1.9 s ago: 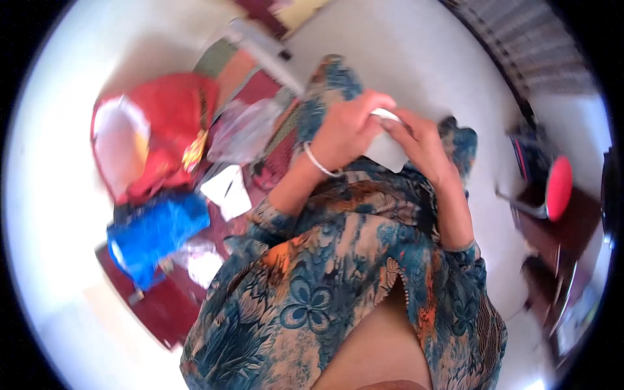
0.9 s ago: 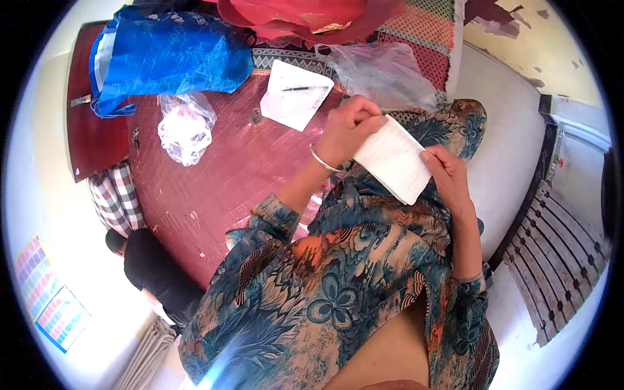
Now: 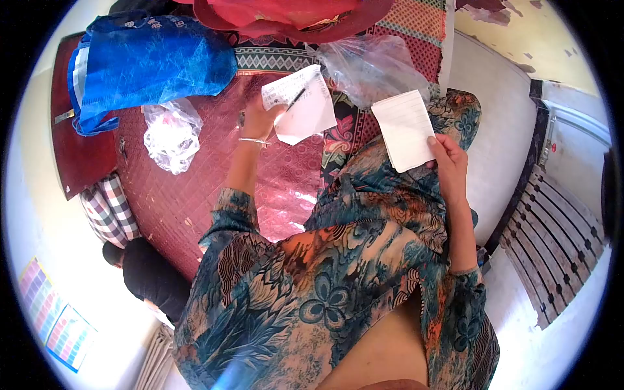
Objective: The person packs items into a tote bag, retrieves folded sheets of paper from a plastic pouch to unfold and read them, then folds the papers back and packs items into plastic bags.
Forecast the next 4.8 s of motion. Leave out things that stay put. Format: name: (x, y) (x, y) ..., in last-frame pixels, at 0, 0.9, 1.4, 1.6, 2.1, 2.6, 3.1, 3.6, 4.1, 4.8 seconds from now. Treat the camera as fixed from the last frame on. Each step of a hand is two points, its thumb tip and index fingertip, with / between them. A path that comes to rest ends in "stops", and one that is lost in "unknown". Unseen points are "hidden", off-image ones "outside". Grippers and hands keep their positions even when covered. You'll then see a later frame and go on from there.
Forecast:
small white lined notepad: (404, 131) (431, 104) (449, 116) (449, 125) (437, 136) (447, 135) (454, 132) hidden hidden hidden
printed paper cover with black pen: (300, 104) (386, 80) (424, 99) (424, 116) (415, 122) (422, 132) (441, 145) (440, 151) (433, 139) (422, 111)
left hand: (285, 107)/(281, 93) (382, 103)/(377, 79) (410, 145)/(412, 110) (394, 117)/(404, 102) (395, 96)/(421, 101) (404, 107)/(427, 107) (418, 126)/(424, 120) (430, 131)/(430, 119) (420, 118)/(422, 102) (407, 87)/(402, 74)
right hand: (431, 137)/(425, 139) (440, 131)/(437, 132) (454, 139)/(453, 148) (459, 149)/(458, 155) (447, 146)/(447, 143) (462, 147)/(462, 148) (445, 148)/(446, 153) (432, 152)/(428, 145) (424, 151)/(425, 136) (426, 152)/(420, 149)

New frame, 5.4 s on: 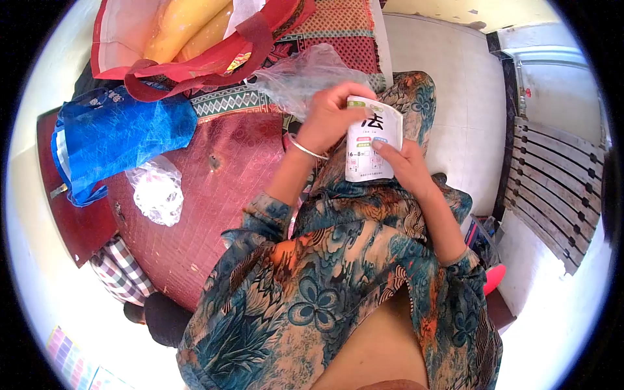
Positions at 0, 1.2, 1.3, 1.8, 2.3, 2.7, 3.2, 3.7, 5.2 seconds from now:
printed paper cover with black pen: (373, 139) (345, 64) (343, 84) (354, 88) (345, 95) (361, 99) (374, 87) (380, 85) (387, 93)
clear plastic bag: (310, 77) (341, 78) (343, 78) (362, 89) (354, 84) (360, 78) (375, 78) (393, 86) (400, 89)
left hand: (366, 109)/(367, 93) (335, 122)/(345, 110) (332, 125)/(342, 112) (328, 73)/(326, 64) (333, 81)/(341, 90) (351, 106)/(352, 90) (357, 95)/(362, 84) (364, 83)/(367, 81) (371, 97)/(373, 96)
right hand: (376, 146)/(369, 147) (367, 81)/(365, 69) (369, 91)/(369, 85) (381, 96)/(379, 89) (358, 94)/(360, 91) (367, 104)/(363, 78) (393, 95)/(395, 86) (449, 103)/(445, 97) (435, 102)/(440, 77)

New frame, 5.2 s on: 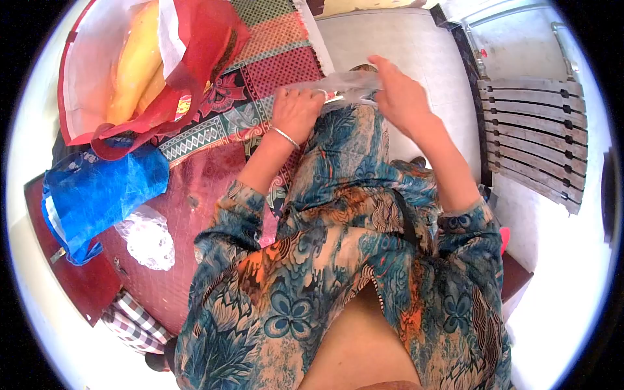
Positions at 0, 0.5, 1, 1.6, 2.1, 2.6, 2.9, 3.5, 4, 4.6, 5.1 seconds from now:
printed paper cover with black pen: (331, 96) (323, 93) (311, 85) (322, 92) (323, 125) (326, 121) (333, 72) (349, 111) (357, 93) (345, 128) (351, 109)
clear plastic bag: (336, 88) (322, 88) (315, 81) (324, 92) (323, 125) (328, 117) (329, 78) (351, 111) (359, 93) (347, 128) (351, 107)
left hand: (315, 103)/(319, 102) (313, 102)/(314, 82) (283, 79)/(296, 77) (316, 92)/(317, 83) (337, 93)/(345, 78) (331, 80)/(345, 86) (335, 97)/(341, 88) (338, 93)/(331, 87) (347, 100)/(340, 98) (357, 101)/(358, 89) (346, 99)/(341, 92)
right hand: (375, 90)/(374, 64) (361, 85)/(356, 75) (346, 81)/(340, 75) (347, 80)/(342, 71) (335, 82)/(320, 76) (347, 79)/(344, 68) (370, 69)/(357, 48) (363, 90)/(347, 80) (382, 73)/(379, 72) (363, 92)/(358, 85) (369, 93)/(359, 82)

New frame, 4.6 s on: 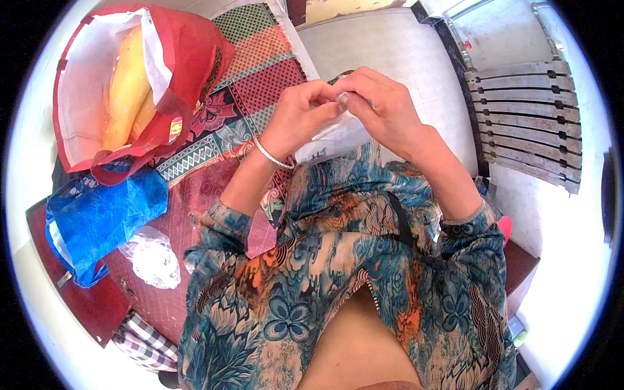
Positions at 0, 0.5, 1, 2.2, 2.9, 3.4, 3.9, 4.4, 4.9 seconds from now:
printed paper cover with black pen: (331, 136) (336, 117) (332, 92) (337, 149) (324, 146) (235, 148) hidden hidden hidden
clear plastic bag: (333, 136) (336, 115) (332, 97) (338, 148) (324, 146) (236, 147) hidden hidden hidden
left hand: (341, 108)/(342, 97) (330, 108)/(324, 102) (327, 108)/(320, 107) (315, 123)/(309, 120) (307, 147)/(301, 120) (187, 161)/(187, 158) (227, 189)/(211, 183) (229, 190)/(213, 183) (226, 196)/(208, 188)
right hand: (345, 100)/(339, 93) (352, 99)/(341, 90) (352, 125)/(345, 114) (332, 118)/(331, 112) (329, 123)/(327, 120) (265, 115)/(233, 95) (179, 54)/(169, 60) (205, 67)/(198, 71) (150, 94)/(137, 97)

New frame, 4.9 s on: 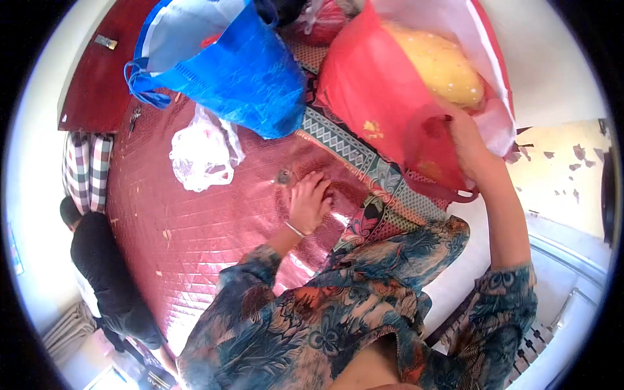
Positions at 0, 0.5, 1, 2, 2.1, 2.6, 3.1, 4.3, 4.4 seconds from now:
crumpled white plastic bag: (205, 151) (210, 147) (389, 213) (448, 242) (452, 235) (453, 229) (538, 135) (411, 19) (415, 20)
left hand: (329, 200)/(327, 180) (234, 153)/(224, 137) (374, 221)/(387, 197) (435, 260)/(459, 209) (443, 260)/(455, 199) (457, 220)/(471, 177) (329, 156)/(323, 135) (300, 157)/(297, 136) (299, 156)/(297, 136)
right hand: (431, 122)/(421, 103) (480, 207)/(482, 193) (440, 221)/(440, 202) (452, 231)/(456, 219) (465, 227)/(470, 216) (426, 260)/(464, 221) (532, 178)/(553, 155) (401, 40)/(394, 31) (405, 42)/(399, 34)

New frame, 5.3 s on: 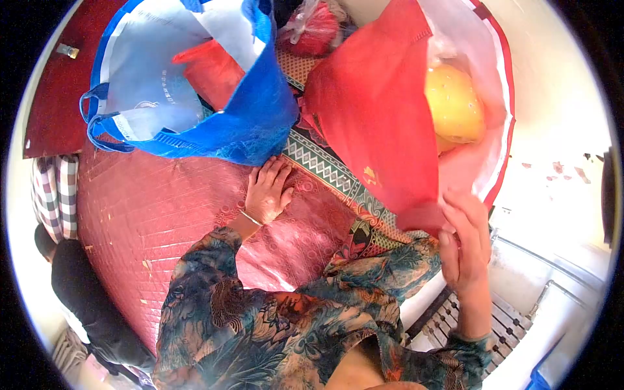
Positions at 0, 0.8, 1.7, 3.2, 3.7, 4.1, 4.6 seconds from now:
knotted clear bag of colorful clothes: (311, 28) (311, 28) (309, 33) (460, 329) (430, 309) (435, 300) (437, 295)
left hand: (291, 189)/(288, 167) (288, 178)/(288, 162) (304, 59)/(302, 56) outside (446, 276)/(449, 267) (393, 137)/(393, 127) (384, 157)/(385, 153)
right hand: (445, 228)/(448, 206) (399, 236)/(410, 220) (394, 227)/(400, 220) (471, 285)/(461, 267) (455, 308)/(452, 294) (463, 286)/(460, 273) (460, 285)/(460, 273)

